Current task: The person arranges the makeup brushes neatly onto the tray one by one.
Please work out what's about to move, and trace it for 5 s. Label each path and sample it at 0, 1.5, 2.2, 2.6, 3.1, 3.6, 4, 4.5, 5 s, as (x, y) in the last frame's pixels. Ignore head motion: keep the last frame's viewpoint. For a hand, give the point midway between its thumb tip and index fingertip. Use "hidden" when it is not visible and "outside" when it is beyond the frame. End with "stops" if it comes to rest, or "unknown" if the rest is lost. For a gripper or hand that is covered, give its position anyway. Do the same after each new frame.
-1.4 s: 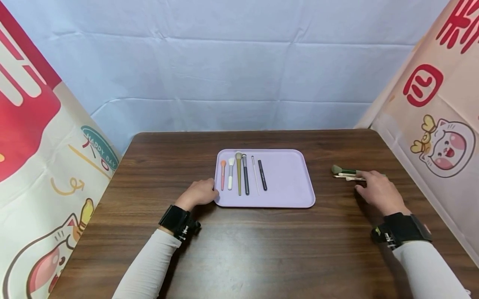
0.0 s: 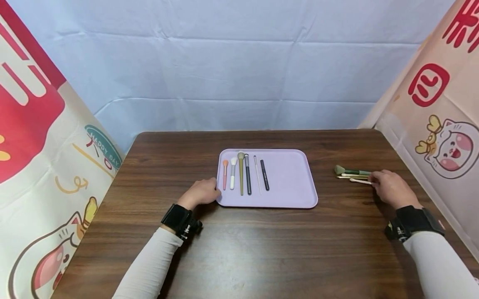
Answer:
short white makeup brush: (365, 183) (353, 175) (336, 171) (328, 171) (321, 169) (311, 169) (302, 168) (292, 168) (283, 169)
right hand: (378, 183) (361, 175) (347, 173) (338, 173) (329, 172) (318, 171) (309, 170) (299, 170) (291, 170)

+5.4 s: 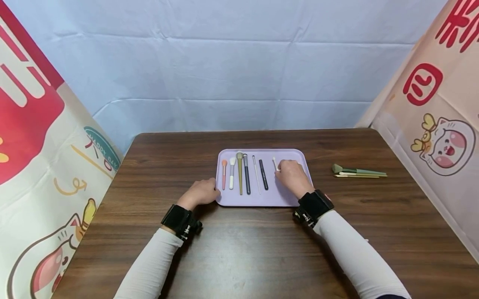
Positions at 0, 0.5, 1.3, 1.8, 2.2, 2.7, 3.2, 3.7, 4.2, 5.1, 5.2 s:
right hand: (285, 172) (282, 175) (277, 177) (278, 177) (279, 177) (289, 172) (308, 167) (324, 169) (337, 171) (359, 175) (361, 176)

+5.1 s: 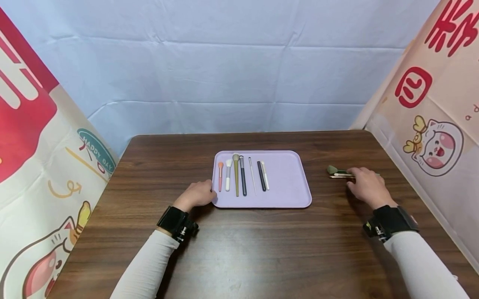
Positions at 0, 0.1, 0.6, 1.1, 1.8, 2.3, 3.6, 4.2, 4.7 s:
thin olive brush with dark tip: (348, 177) (348, 177) (348, 177) (350, 178) (350, 180) (349, 180) (326, 173) (311, 174) (299, 173)
right hand: (353, 176) (355, 177) (356, 179) (356, 179) (357, 180) (357, 180) (333, 172) (317, 172) (306, 170)

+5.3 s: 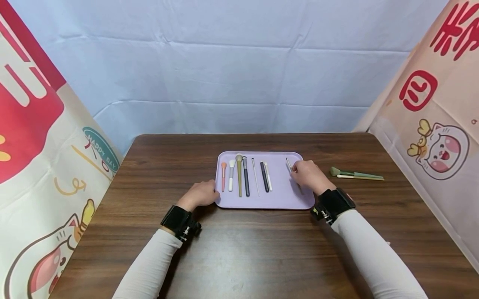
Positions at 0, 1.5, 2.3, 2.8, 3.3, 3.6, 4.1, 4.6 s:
thin olive brush with dark tip: (293, 175) (276, 177) stops
right hand: (299, 173) (282, 177) (282, 178) (282, 177) (282, 178) (284, 177) (286, 170) (295, 168)

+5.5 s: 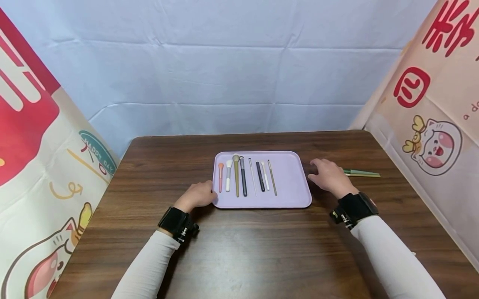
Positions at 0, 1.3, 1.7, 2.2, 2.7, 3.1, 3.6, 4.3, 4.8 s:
right hand: (316, 169) (347, 175) (354, 177) (358, 177) (361, 178) stops

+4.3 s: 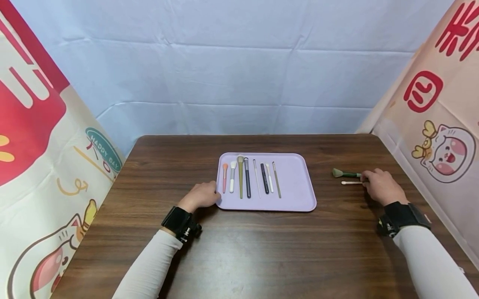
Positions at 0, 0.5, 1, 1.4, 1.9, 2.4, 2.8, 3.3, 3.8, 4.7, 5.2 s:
olive brush with white tip: (363, 183) (362, 183) (354, 182) (348, 181) (341, 179) (334, 178) (327, 177) (317, 177) (308, 177) (293, 178) (289, 180)
right hand: (369, 183) (369, 184) (360, 184) (354, 182) (348, 182) (340, 180) (332, 178) (322, 177) (313, 177) (298, 178) (295, 178)

